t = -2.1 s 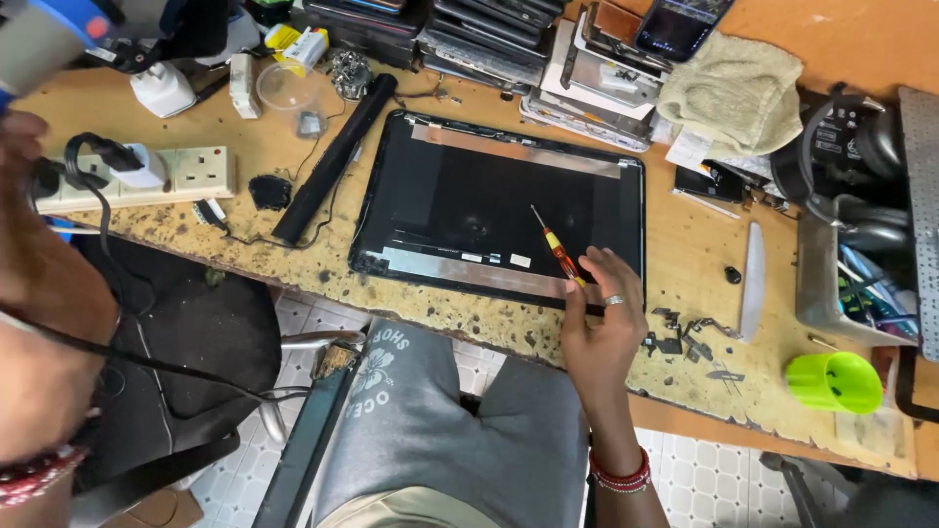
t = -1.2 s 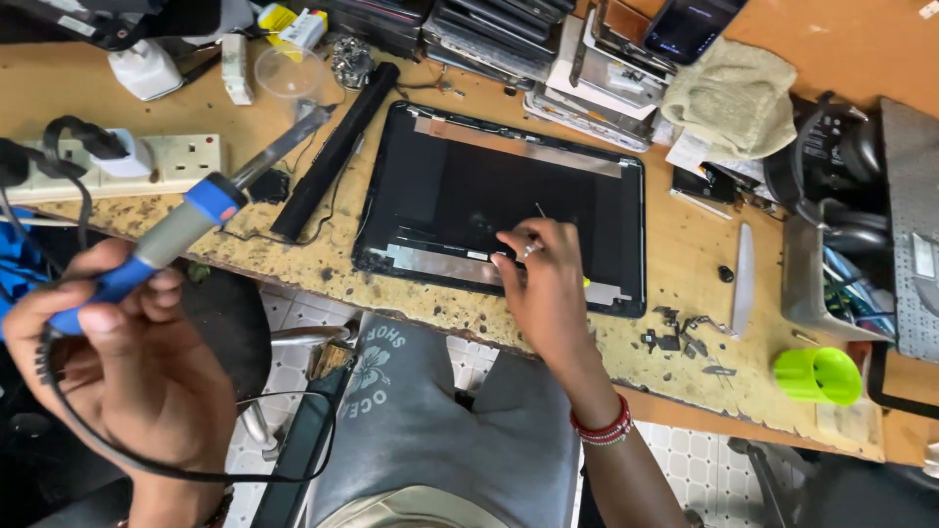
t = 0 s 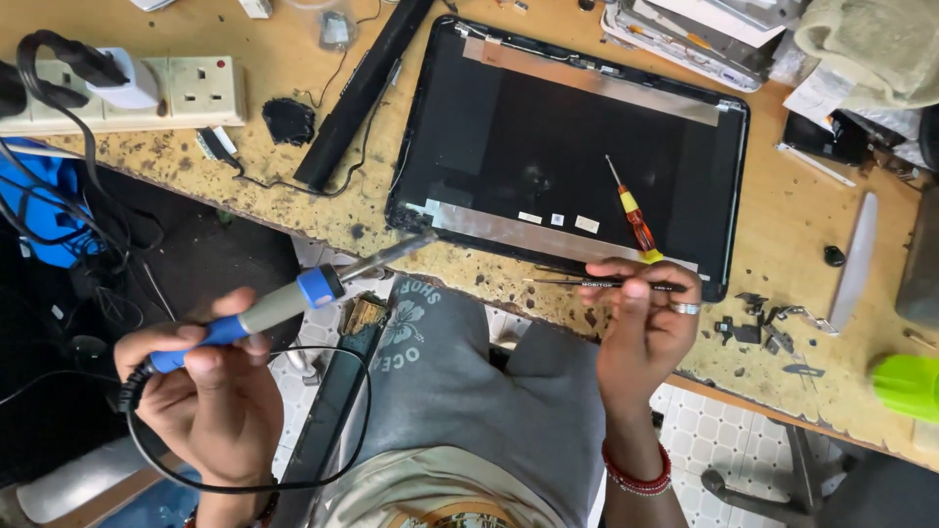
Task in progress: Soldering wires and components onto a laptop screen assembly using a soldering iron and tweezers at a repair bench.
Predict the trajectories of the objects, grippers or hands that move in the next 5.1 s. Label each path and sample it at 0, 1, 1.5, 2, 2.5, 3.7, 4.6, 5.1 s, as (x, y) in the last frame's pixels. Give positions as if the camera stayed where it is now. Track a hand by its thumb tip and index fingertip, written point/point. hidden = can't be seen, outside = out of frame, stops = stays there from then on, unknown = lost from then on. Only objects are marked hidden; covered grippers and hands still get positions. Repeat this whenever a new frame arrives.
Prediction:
blue and grey soldering iron: (318, 286) (394, 307) (393, 307) (390, 305) (362, 283) (339, 285) (360, 307) (379, 329)
black tweezers: (605, 282) (568, 288) (566, 287) (563, 288) (592, 281) (609, 320) (529, 325) (569, 329)
left hand: (202, 358)/(188, 347) (304, 358)/(300, 346) (307, 360)/(300, 348) (304, 356)/(296, 343) (241, 356)/(249, 335) (325, 352)/(339, 311) (345, 339)/(354, 318) (358, 355)/(369, 326)
right hand: (639, 277)/(638, 278) (574, 290)/(580, 288) (572, 290)/(578, 287) (567, 292)/(574, 289) (604, 295)/(616, 300) (597, 331)/(598, 303) (520, 337)/(527, 320) (569, 353)/(580, 344)

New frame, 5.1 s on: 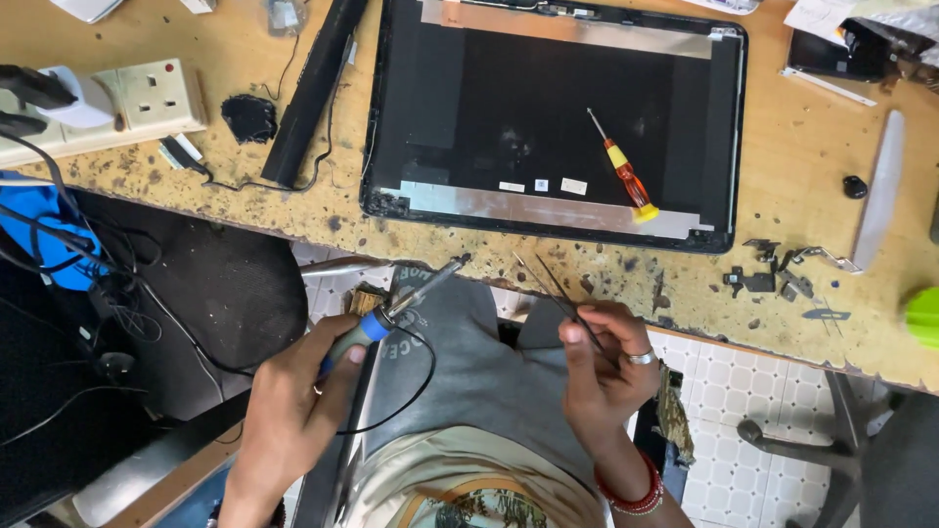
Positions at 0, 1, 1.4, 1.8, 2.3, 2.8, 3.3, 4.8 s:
black tweezers: (568, 305) (578, 314) (568, 316) (565, 322) (542, 328) (529, 325) stops
left hand: (356, 353)/(366, 323) (365, 352)/(377, 327) (365, 351)/(374, 327) (366, 351)/(378, 327) (370, 349)/(382, 335) stops
right hand: (572, 329)/(584, 317) (580, 332)/(585, 319) (570, 334)/(568, 319) (564, 334)/(560, 321) (532, 329)/(534, 325) (529, 330)/(520, 323) stops

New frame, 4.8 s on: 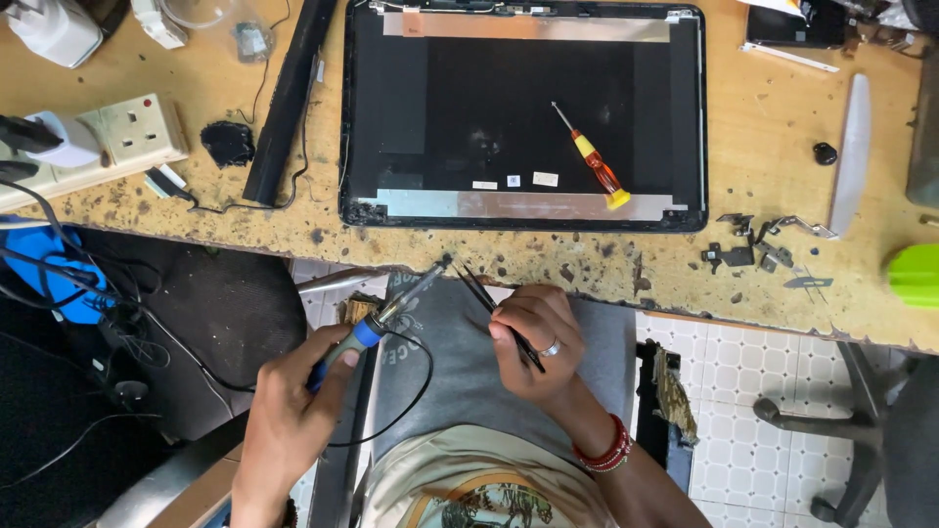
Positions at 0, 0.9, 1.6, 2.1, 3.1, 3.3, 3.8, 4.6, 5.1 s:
left hand: (352, 353)/(365, 338) (346, 351)/(349, 323) (348, 343)/(345, 321) (350, 336)/(343, 308) (352, 354)/(354, 319) (351, 354)/(359, 319) (350, 353)/(358, 318) (350, 354)/(358, 320) (348, 356)/(352, 323)

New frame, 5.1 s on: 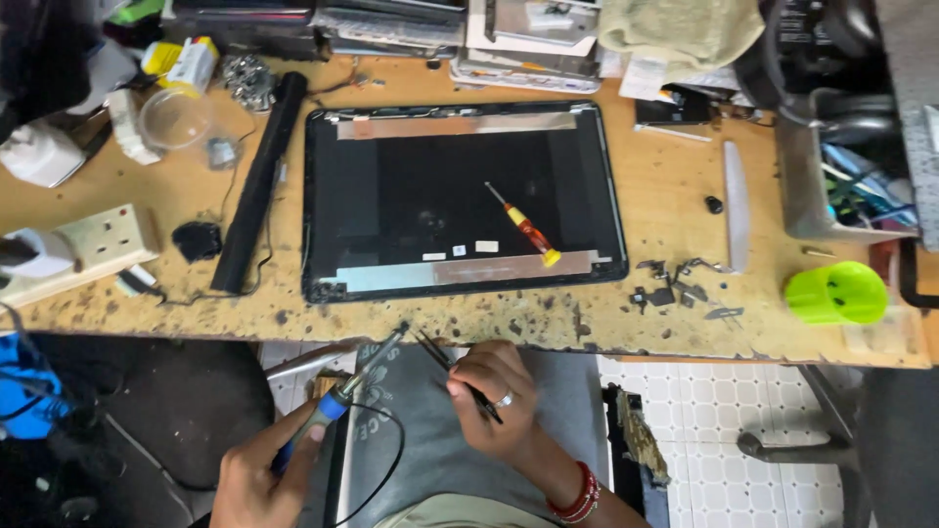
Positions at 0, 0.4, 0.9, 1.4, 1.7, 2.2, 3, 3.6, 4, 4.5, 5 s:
blue and grey soldering iron: (333, 405) (329, 403) (337, 401) (336, 403) (337, 402) (337, 402) (338, 403) (248, 385) (271, 325) (278, 323) (287, 309)
black tweezers: (459, 377) (461, 376) (459, 374) (455, 375) (455, 374) (457, 377) (460, 377) (572, 229) outside outside (725, 109)
left hand: (317, 430)/(321, 397) (314, 418)/(313, 390) (319, 425)/(322, 393) (321, 425)/(322, 389) (321, 424)/(324, 388) (320, 426)/(321, 389) (320, 426)/(330, 394) (256, 408)/(283, 382) (286, 341)/(310, 334) (293, 337)/(315, 333) (304, 325)/(320, 326)
right hand: (453, 381)/(449, 378) (455, 380)/(451, 375) (456, 377)/(451, 377) (452, 378)/(448, 376) (452, 377)/(448, 375) (455, 383)/(452, 379) (458, 382)/(454, 378) (592, 264)/(599, 233) outside outside (746, 114)/(709, 67)

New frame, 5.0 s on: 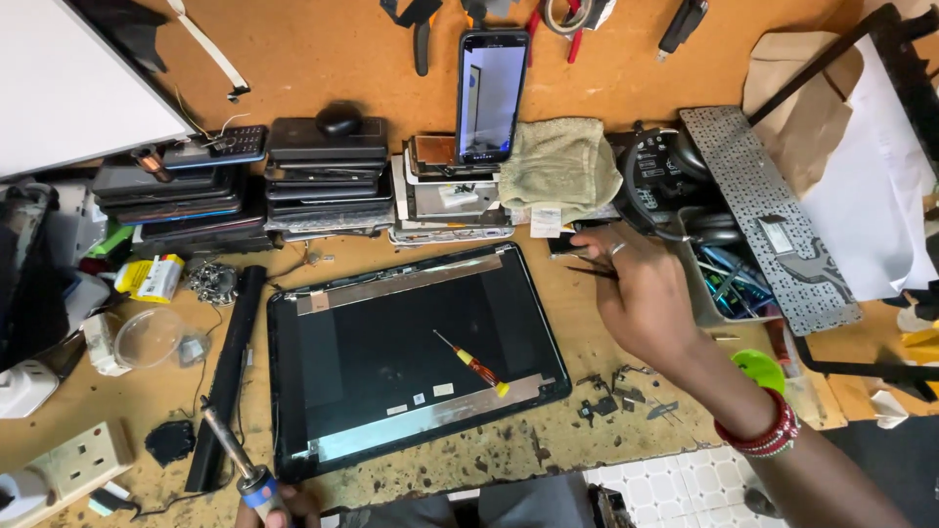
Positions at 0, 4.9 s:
blue and grey soldering iron: (258, 488) (251, 468)
left hand: (276, 504)/(293, 497) (276, 469)/(284, 465)
right hand: (615, 269)/(577, 241) (686, 389)/(680, 386)

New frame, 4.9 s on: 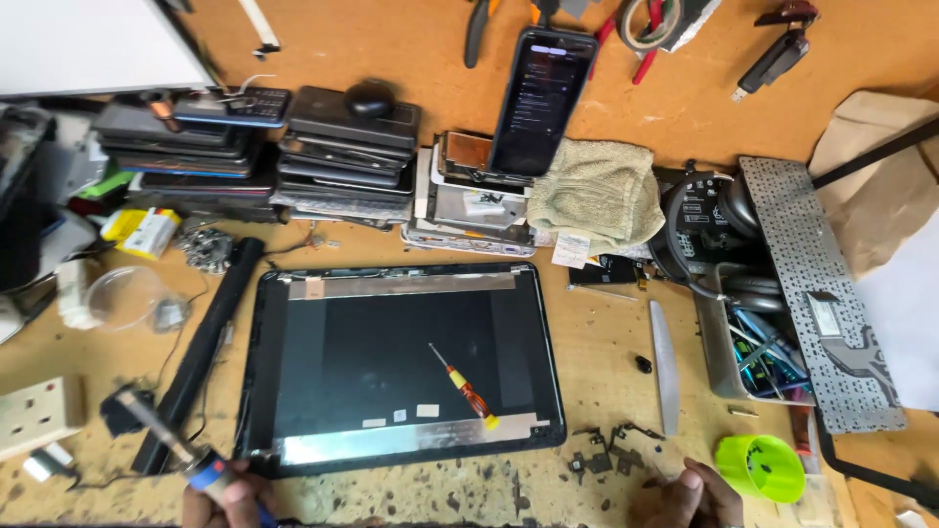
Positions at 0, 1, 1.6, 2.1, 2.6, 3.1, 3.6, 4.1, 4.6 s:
black tweezers: hidden hidden (532, 174) (523, 165) (555, 196) (530, 234) stops
right hand: (697, 472)/(689, 465) (646, 303)/(624, 266) (557, 139)/(537, 96) (553, 132)/(529, 86) (573, 159)/(559, 130) (544, 197)/(535, 171) stops

